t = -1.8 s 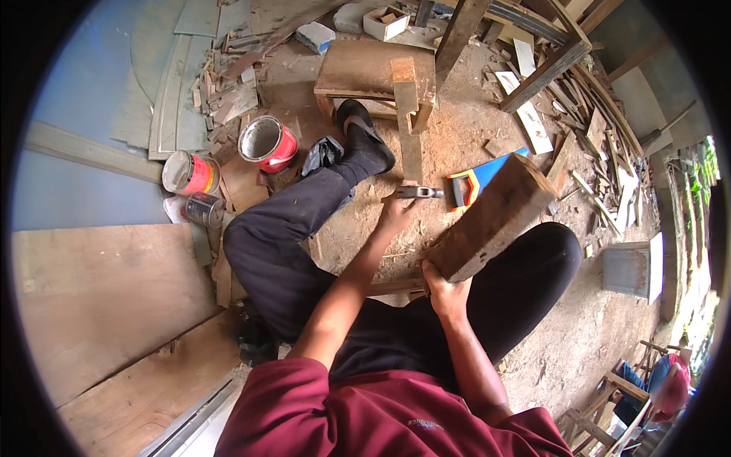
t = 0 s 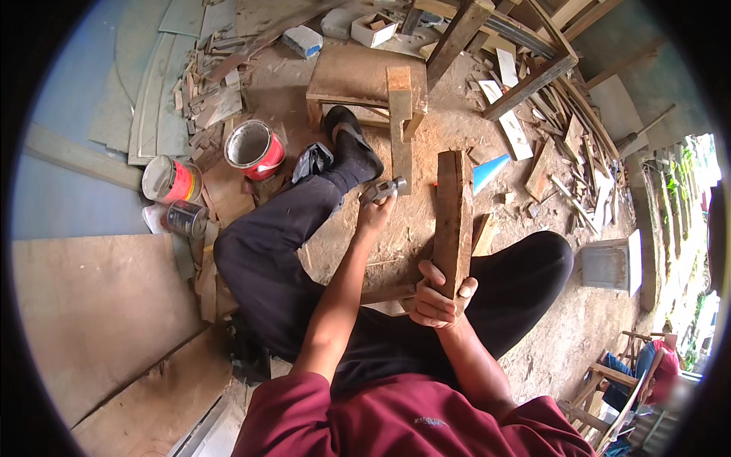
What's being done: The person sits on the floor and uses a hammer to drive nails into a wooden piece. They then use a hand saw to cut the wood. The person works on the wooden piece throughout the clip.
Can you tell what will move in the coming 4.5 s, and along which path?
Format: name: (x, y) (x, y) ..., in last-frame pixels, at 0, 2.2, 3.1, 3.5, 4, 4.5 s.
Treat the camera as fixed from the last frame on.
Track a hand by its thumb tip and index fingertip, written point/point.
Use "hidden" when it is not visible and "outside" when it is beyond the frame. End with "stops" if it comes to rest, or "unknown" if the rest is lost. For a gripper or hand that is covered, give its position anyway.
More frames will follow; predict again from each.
claw hammer with wooden handle: (383, 192) (390, 204) (414, 196) (405, 197) (396, 192) (401, 202)
thick dark wooden block: (453, 223) (416, 217) (575, 309) (501, 210) (641, 238) (443, 218)
left hand: (395, 192)/(393, 191) (399, 204)/(401, 202) (420, 198)/(417, 201) (411, 199)/(406, 202) (400, 199)/(397, 199) (414, 204)/(409, 206)
right hand: (470, 289)/(445, 280) (406, 263)/(409, 252) (490, 239)/(499, 210) (436, 263)/(438, 249) (557, 216)/(562, 199) (411, 277)/(421, 256)

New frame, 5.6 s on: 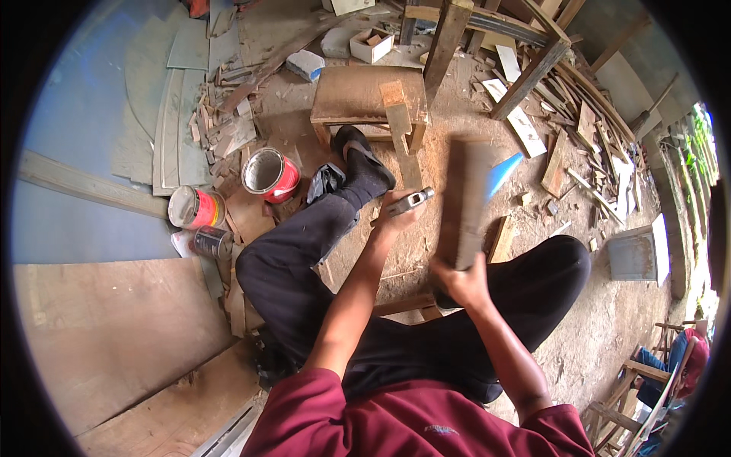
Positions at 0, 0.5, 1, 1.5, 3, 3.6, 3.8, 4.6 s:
claw hammer with wooden handle: (408, 203) (414, 206) (402, 224) (402, 223) (396, 206) (402, 205) (403, 204) (419, 205)
thick dark wooden block: (463, 208) (457, 226) (475, 222) (452, 226) (449, 191) (400, 204) (518, 151) (428, 222)
left hand: (422, 200)/(415, 205) (435, 203)/(429, 208) (331, 177)/(408, 177) (353, 173)/(403, 185) (403, 198)/(403, 204) (408, 199)/(409, 206) (414, 199)/(411, 208) (433, 213)/(435, 215)
right hand: (436, 264)/(438, 257) (450, 286)/(453, 277) (450, 272)/(450, 264) (440, 279)/(428, 271) (417, 229)/(421, 218) (410, 255)/(423, 235) (444, 230)/(448, 209) (428, 273)/(438, 258)

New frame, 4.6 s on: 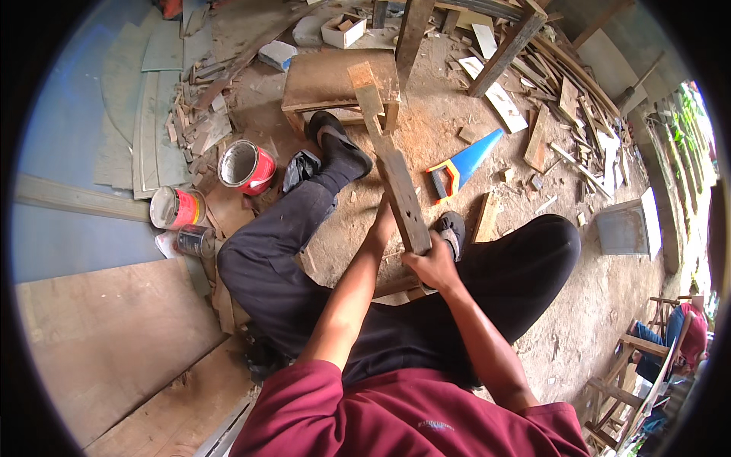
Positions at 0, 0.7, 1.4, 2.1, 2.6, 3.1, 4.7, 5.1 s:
claw hammer with wooden handle: (396, 187) (410, 187) (386, 179) (374, 193) (377, 184) (377, 190) (391, 183) (380, 172)
thick dark wooden block: (404, 202) (457, 209) (595, 174) (453, 183) (399, 185) (404, 208) (542, 215) (480, 190)
left hand: (412, 194)/(414, 196) (425, 184)/(418, 188) (398, 175)/(394, 184) (390, 185)/(384, 196) (389, 179)/(387, 187) (385, 183)/(386, 186) (399, 179)/(396, 183) (394, 158)/(387, 168)
right hand: (407, 254)/(417, 239) (426, 252)/(432, 242) (497, 178)/(506, 142) (424, 235)/(427, 234) (393, 234)/(402, 225) (400, 270)/(402, 258) (504, 219)/(511, 200) (463, 220)/(466, 216)

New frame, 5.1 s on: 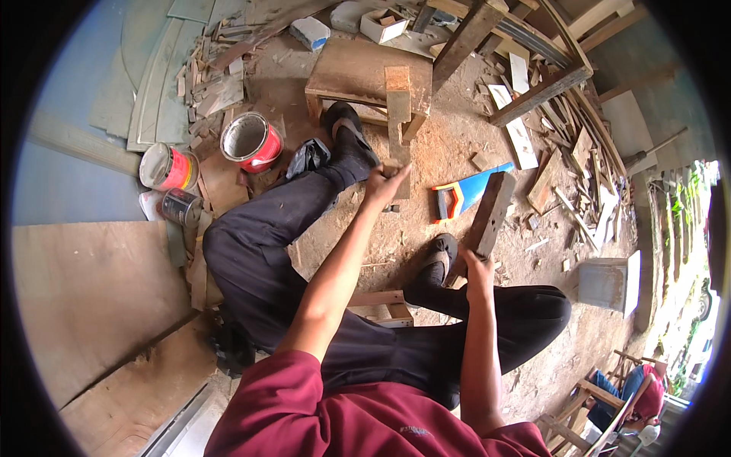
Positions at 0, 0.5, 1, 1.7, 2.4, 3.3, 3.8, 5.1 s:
claw hammer with wooden handle: (392, 178) (403, 199) (408, 235) (426, 230) (409, 225) (437, 242) (453, 237) (448, 161)
thick dark wooden block: (487, 222) (504, 251) stops
light notched wooden plank: (399, 123) (399, 123) (399, 123) (399, 123) (399, 123) (399, 123) (402, 129) (433, 153)
left hand: (410, 168)/(400, 176) (350, 135)/(367, 157) (381, 172)/(374, 196) (357, 164)/(376, 202) (302, 187)/(359, 200) (385, 221)/(406, 235) (404, 90)/(387, 72) (450, 112)/(455, 108)
right hand: (464, 247)/(467, 243) (462, 234)/(464, 230) (453, 245)/(433, 256) (451, 254)/(457, 235) (435, 255)/(460, 227) (471, 247)/(471, 239) (475, 243)/(475, 238) (450, 138)/(458, 145)

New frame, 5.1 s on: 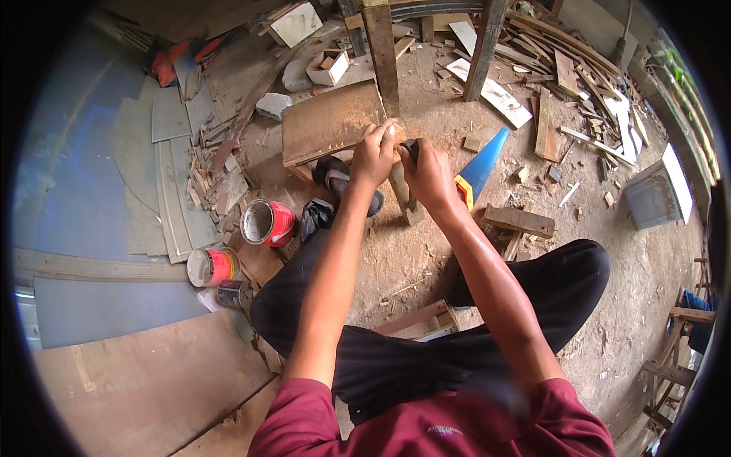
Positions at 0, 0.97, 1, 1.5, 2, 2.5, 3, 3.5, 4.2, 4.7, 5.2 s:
claw hammer with wooden handle: (411, 171) (421, 198) (421, 194) (412, 190) (409, 180) (409, 179) (401, 188) (411, 194) (426, 250) (421, 249) (444, 268)
left hand: (390, 128)/(396, 119) (402, 142)/(404, 131) (403, 141)/(405, 130) (397, 131)/(400, 123) (395, 124)/(398, 118) (385, 121)/(387, 116) (383, 126)/(382, 126) (387, 131)/(387, 132) (377, 134)/(380, 134) (372, 130)/(371, 130) (367, 136)/(372, 133)
right hand: (402, 151)/(414, 152) (420, 159)/(431, 161) (418, 159)/(430, 162) (406, 164)/(419, 166) (404, 148)/(417, 148) (396, 151)/(407, 149) (386, 160)/(400, 159) (392, 165)/(403, 158) (461, 200)/(447, 204) (463, 224)/(455, 225) (449, 212)/(445, 223)

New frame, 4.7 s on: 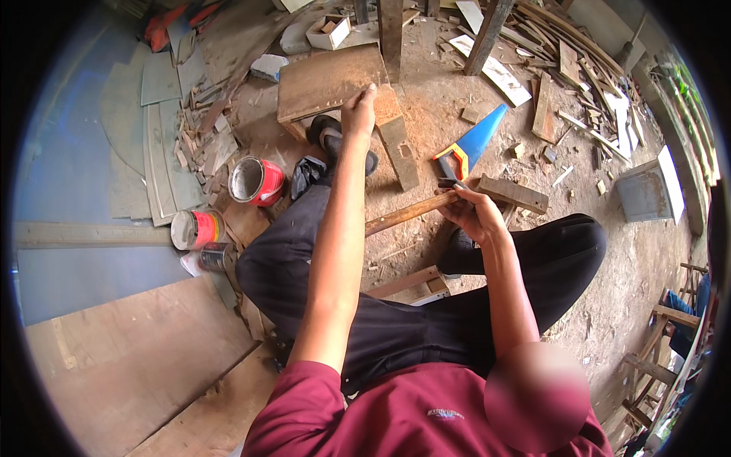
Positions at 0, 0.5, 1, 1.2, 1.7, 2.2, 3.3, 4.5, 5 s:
claw hammer with wooden handle: (417, 209) (440, 230) (423, 143) (430, 154) (432, 235) (437, 230) (436, 246) (440, 246) (432, 239)
light notched wooden plank: (394, 134) (394, 137) (391, 140) (399, 145) (369, 186) (374, 203) (365, 183) (362, 199) (374, 193)
left hand: (376, 86)/(373, 88) (369, 92)/(373, 92) (372, 103)/(387, 104) (374, 109)/(389, 114) (318, 173)/(345, 166) (328, 165)/(359, 187) (310, 150)/(344, 158) (325, 145)/(362, 169) (335, 125)/(396, 150)
right hand: (460, 187)/(452, 187) (447, 173)/(442, 184) (406, 122)/(414, 112) (416, 131)/(424, 119) (427, 182)/(429, 177) (458, 170)/(422, 170) (419, 202)/(422, 212) (418, 206)/(427, 217) (422, 198)/(424, 200)

